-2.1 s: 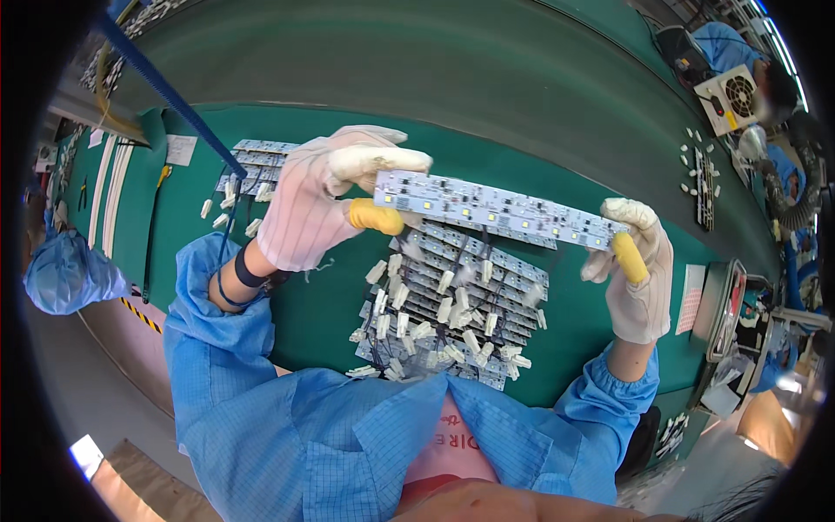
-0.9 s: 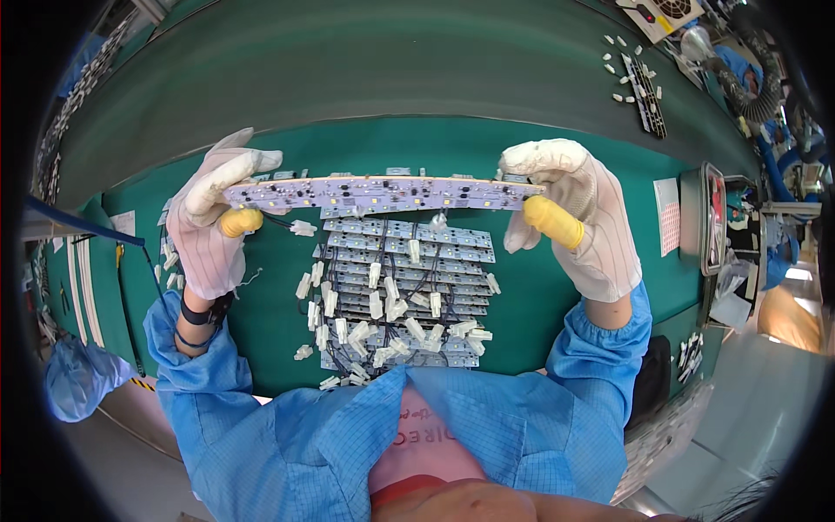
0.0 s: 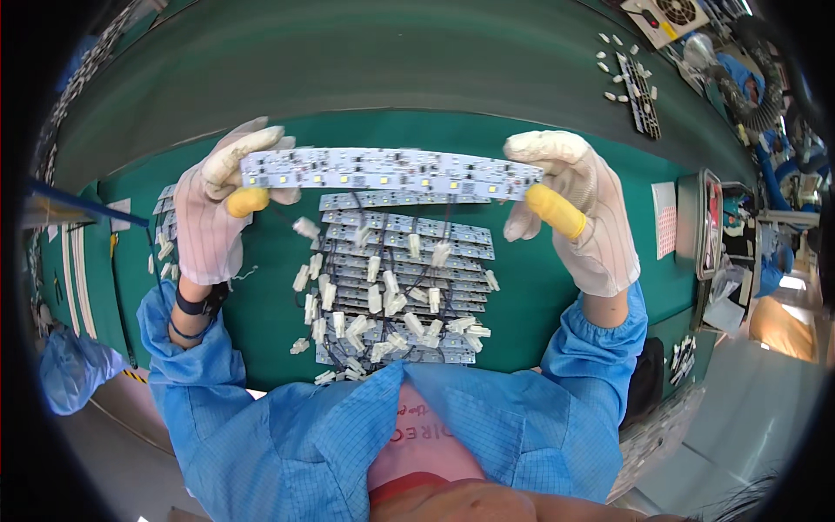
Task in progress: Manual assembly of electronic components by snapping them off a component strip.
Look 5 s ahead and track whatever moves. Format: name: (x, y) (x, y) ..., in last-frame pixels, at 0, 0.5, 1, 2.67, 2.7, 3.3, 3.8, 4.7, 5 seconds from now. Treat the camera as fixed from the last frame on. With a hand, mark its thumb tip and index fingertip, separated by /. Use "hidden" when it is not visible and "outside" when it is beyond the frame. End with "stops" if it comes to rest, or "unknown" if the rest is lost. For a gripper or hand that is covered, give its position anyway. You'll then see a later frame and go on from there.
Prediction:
LED circuit board strip with wired connectors: (391, 171) (376, 181) (371, 166) (384, 156) (387, 154) (378, 154) (381, 163) stops
left hand: (268, 176)/(272, 123) (298, 242)/(294, 153) (294, 206)/(282, 138) (271, 160)/(287, 146) (272, 157)/(287, 144) (245, 160)/(261, 130) (263, 174)/(288, 162) (265, 161)/(284, 121) (238, 162)/(276, 148)
right hand: (541, 195)/(518, 139) (533, 165)/(520, 133) (527, 158)/(513, 133) (549, 157)/(509, 148) (550, 163)/(510, 153) (550, 151)/(499, 161) (561, 171)/(507, 150) (548, 185)/(503, 161) (557, 170)/(499, 179)

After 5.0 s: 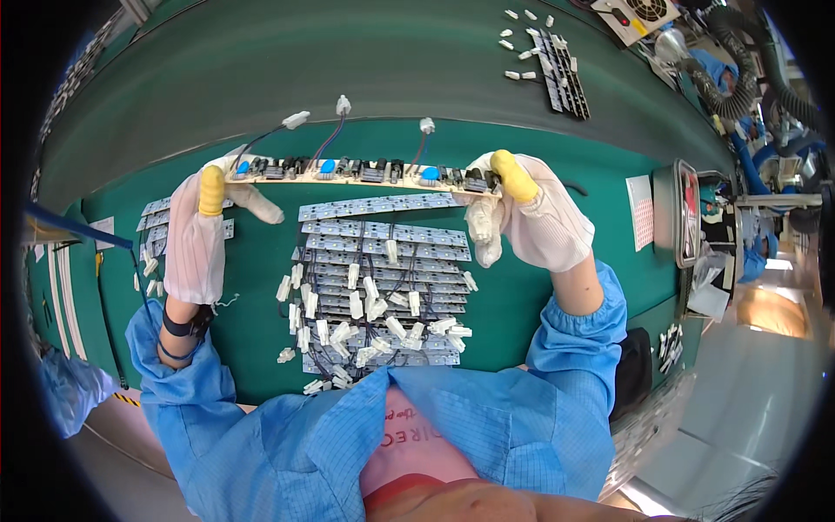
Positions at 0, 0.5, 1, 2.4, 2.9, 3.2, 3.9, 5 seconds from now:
LED circuit board strip with wired connectors: (359, 172) (344, 174) (194, 180) (160, 198) stops
LED circuit board strip with wired connectors: (384, 204) (384, 204) (384, 204) (378, 176) (362, 185) (368, 184) (366, 176) (375, 166)
left hand: (218, 176)/(254, 161) (231, 177)/(259, 153) (132, 185)/(145, 171) (268, 249)/(265, 168) (232, 225)/(251, 164) (243, 206)/(250, 149) (245, 206)/(243, 145) (258, 189)/(263, 150)
right hand: (526, 170)/(470, 181) (526, 170)/(474, 170) (465, 198)/(448, 155) (546, 183)/(499, 133) (537, 191)/(492, 149) (512, 202)/(491, 147) (515, 184)/(489, 141) (520, 187)/(493, 140)

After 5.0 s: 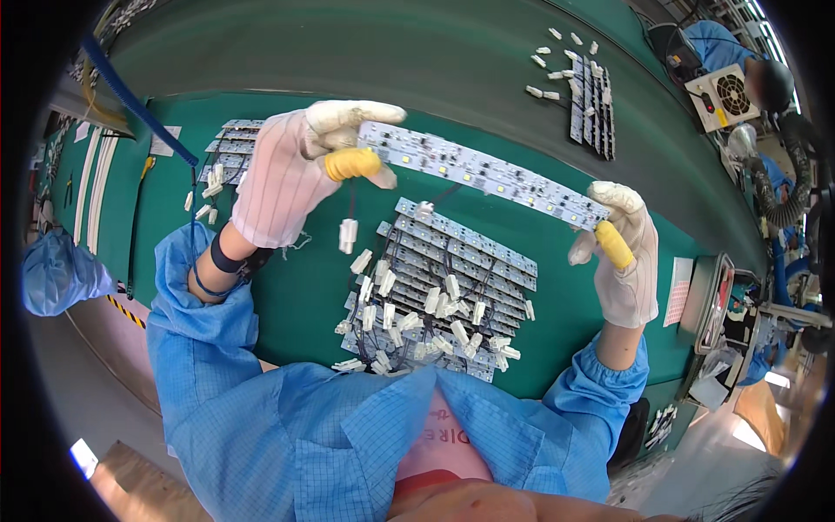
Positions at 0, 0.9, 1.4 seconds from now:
LED circuit board strip with wired connectors: (488, 174) (483, 173) (471, 170)
left hand: (377, 153)/(392, 118) (342, 156)/(384, 134) (360, 127)/(386, 109)
right hand: (616, 236)/(593, 187) (617, 204)/(578, 203) (625, 233)/(579, 219)

